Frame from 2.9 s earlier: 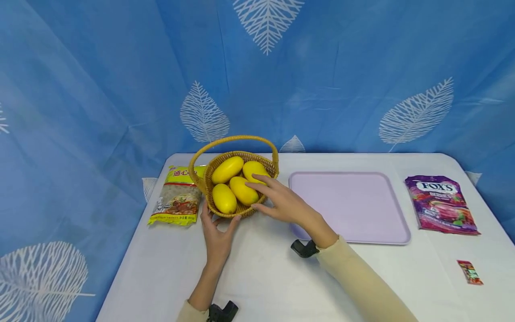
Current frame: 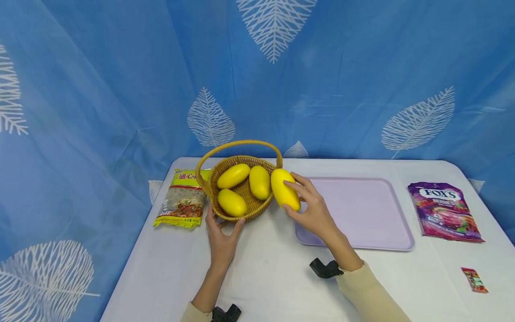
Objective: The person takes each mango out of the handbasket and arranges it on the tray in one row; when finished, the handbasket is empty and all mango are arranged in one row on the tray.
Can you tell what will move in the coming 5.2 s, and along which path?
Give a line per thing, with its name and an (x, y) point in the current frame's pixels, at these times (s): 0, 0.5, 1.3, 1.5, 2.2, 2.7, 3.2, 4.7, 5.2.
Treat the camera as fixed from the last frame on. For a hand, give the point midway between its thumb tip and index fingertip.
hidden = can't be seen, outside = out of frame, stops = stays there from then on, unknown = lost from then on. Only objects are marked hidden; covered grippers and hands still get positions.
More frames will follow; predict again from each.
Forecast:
yellow mango: (285, 190) (307, 196) (308, 199) (307, 199) (310, 200) stops
right hand: (286, 195) (308, 197) (310, 201) (310, 200) (312, 202) (318, 202) (282, 189) (248, 188) (248, 191)

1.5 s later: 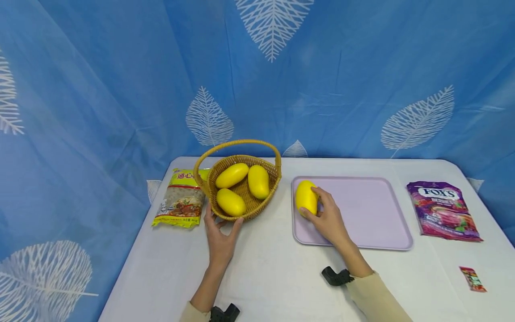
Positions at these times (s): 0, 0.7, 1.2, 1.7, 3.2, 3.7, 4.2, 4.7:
yellow mango: (258, 182) (258, 182) (258, 182) (258, 182) (248, 183) stops
right hand: (309, 200) (311, 201) (317, 201) (280, 189) (247, 187) stops

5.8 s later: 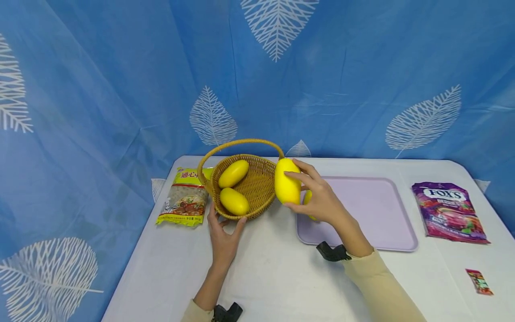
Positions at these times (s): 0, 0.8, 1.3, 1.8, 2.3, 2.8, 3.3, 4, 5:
yellow mango: (287, 182) (343, 191) (342, 201) (338, 202) (336, 202) (339, 202) stops
right hand: (288, 191) (344, 196) (342, 205) (337, 207) (335, 206) (337, 206) (336, 202) (269, 193) (233, 199)

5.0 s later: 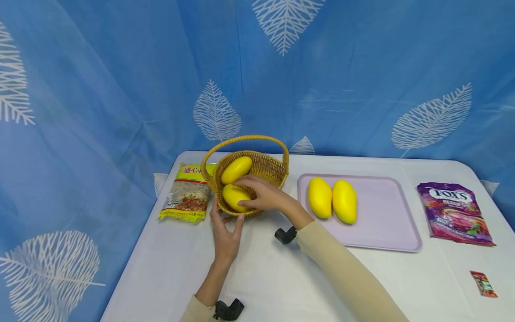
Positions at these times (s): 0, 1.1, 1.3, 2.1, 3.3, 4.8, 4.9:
yellow mango: (237, 198) (236, 197) (236, 197) (243, 186) (336, 178) (370, 200) (370, 200)
right hand: (237, 195) (233, 201) (233, 201) (240, 192) (337, 185) (366, 204) (366, 204)

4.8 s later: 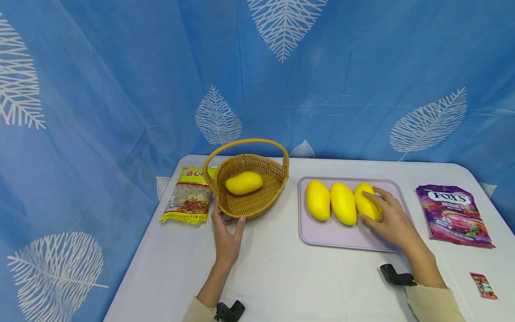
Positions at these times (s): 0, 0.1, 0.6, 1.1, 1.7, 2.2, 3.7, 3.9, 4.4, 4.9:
right hand: (365, 206) (365, 206) (367, 200) (320, 199) (277, 205) (251, 188) (240, 193) (240, 192) stops

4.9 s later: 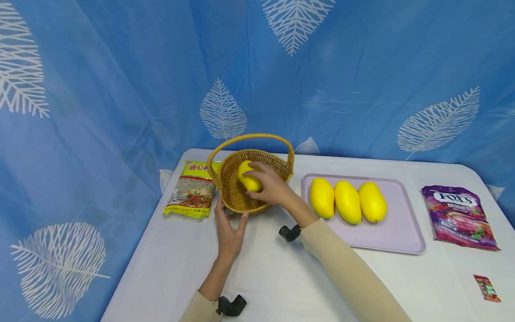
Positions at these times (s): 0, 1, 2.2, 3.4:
yellow mango: (250, 176) (300, 180) (408, 193) (398, 204)
right hand: (246, 184) (301, 192) (406, 200) (398, 210)

